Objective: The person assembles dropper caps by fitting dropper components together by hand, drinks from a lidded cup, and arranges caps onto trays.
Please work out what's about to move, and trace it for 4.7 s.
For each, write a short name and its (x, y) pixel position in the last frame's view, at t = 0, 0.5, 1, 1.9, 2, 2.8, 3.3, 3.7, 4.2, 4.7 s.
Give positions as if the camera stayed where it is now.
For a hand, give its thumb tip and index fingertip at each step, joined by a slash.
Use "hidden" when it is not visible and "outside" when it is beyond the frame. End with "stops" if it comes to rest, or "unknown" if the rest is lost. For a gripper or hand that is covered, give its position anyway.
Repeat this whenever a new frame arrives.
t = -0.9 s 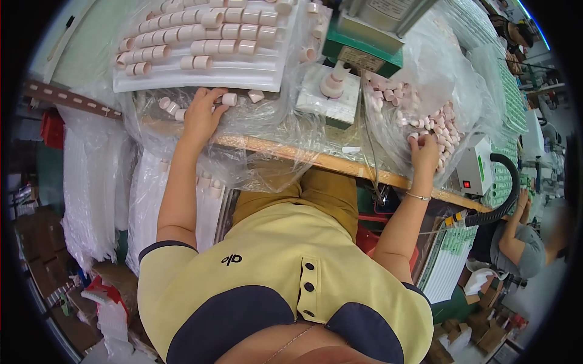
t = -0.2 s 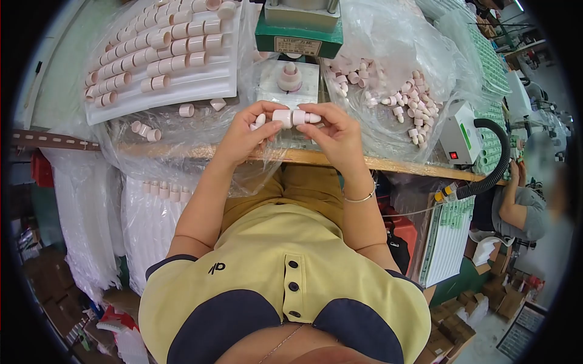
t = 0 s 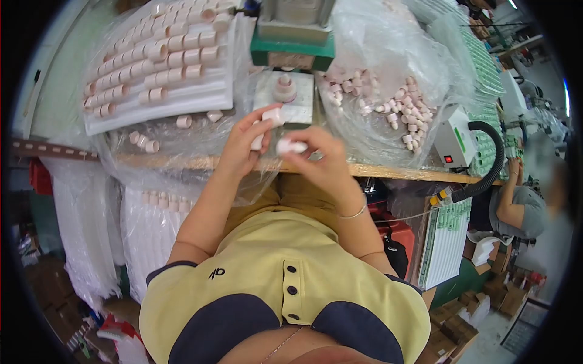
pink cap sleeve: (272, 116) (284, 130) (289, 138) (304, 83) (291, 80) (284, 89) (284, 89) (284, 89) (284, 89) (255, 109)
dropper bulb with pink collar: (291, 147) (305, 140) (307, 139) (301, 81) (287, 77) (284, 80) (284, 80) (284, 80) (284, 80) (252, 100)
assembled pink dropper cap: (284, 87) (284, 87) (284, 87) (280, 92) (255, 111) hidden hidden (265, 123) (253, 114) (240, 106)
assembled pink dropper cap: (258, 141) (271, 156) (262, 141) (256, 96) (242, 127) (249, 128) (253, 129) (250, 126) (241, 123) (233, 120)
pink cap sleeve: (184, 121) (184, 121) (184, 121) (184, 121) (184, 121) (187, 126) (278, 125) (282, 126) (309, 107) (286, 87)
dropper bulb with pink collar: hidden hidden hidden hidden hidden (393, 118) (298, 124) (299, 128) (323, 110) (285, 79)
left hand: (271, 128)/(280, 113) (283, 133)/(287, 119) (288, 145)/(289, 124) (276, 88)/(275, 86) (242, 103)/(246, 100) (189, 135)/(185, 120) (276, 130)/(278, 124) (279, 133)/(280, 120) (289, 108)/(274, 86) (263, 117)/(236, 79)
right hand: (291, 152)/(293, 136) (297, 146)/(304, 131) (299, 142)/(303, 135) (292, 86)/(300, 76) (282, 89)/(293, 82) (388, 120)/(398, 118) (297, 131)/(297, 115) (294, 132)/(296, 120) (310, 114)/(314, 104) (282, 94)/(293, 72)

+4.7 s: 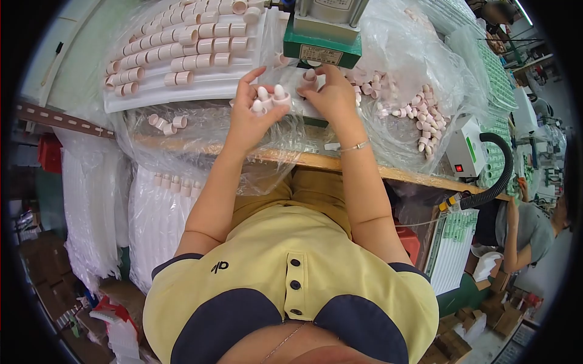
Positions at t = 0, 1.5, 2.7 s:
pink cap sleeve: (281, 99) (419, 215) hidden
left hand: (288, 108)/(264, 69) (416, 227)/(422, 211) (140, 182)/(139, 186)
right hand: (306, 89)/(317, 69) (420, 210)/(413, 213) (392, 121)/(402, 113)

